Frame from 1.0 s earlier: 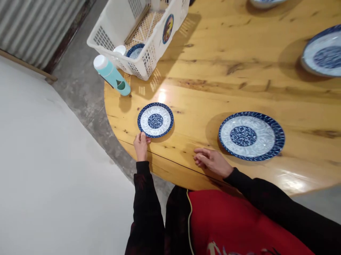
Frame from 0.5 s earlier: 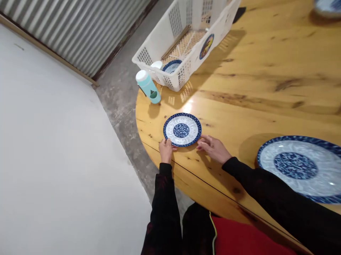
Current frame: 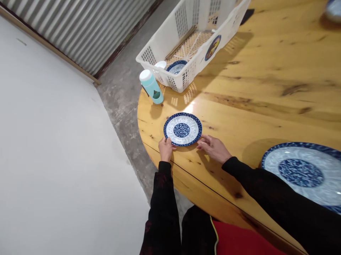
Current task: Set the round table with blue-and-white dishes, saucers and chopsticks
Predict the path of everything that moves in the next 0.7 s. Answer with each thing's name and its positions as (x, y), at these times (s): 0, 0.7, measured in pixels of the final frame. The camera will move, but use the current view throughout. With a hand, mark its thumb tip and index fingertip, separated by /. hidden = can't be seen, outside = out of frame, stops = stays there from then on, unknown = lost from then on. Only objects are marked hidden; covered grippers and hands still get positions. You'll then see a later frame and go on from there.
left hand: (172, 136)/(170, 142) (172, 144)/(173, 147)
right hand: (197, 142)/(196, 139) (231, 194)/(226, 190)

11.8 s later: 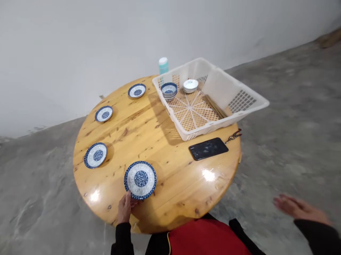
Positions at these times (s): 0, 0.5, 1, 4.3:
stack of blue-and-white bowls: (169, 91) (169, 91) (169, 91) outside
right hand: (280, 194)/(281, 197) (231, 96)/(228, 96) (222, 104)/(220, 104) outside/(160, 246)

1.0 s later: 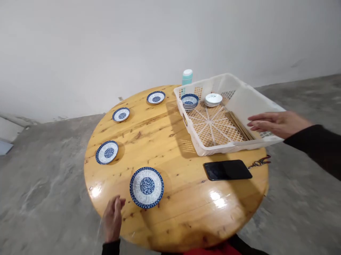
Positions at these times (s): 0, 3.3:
stack of blue-and-white bowls: (190, 102) outside
left hand: (121, 198)/(121, 198) outside
right hand: (252, 121)/(249, 121) outside

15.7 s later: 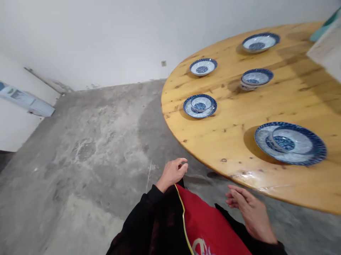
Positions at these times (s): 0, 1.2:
left hand: (186, 165)/(189, 163) (146, 120)/(151, 121)
right hand: (228, 189)/(229, 187) (177, 132)/(182, 133)

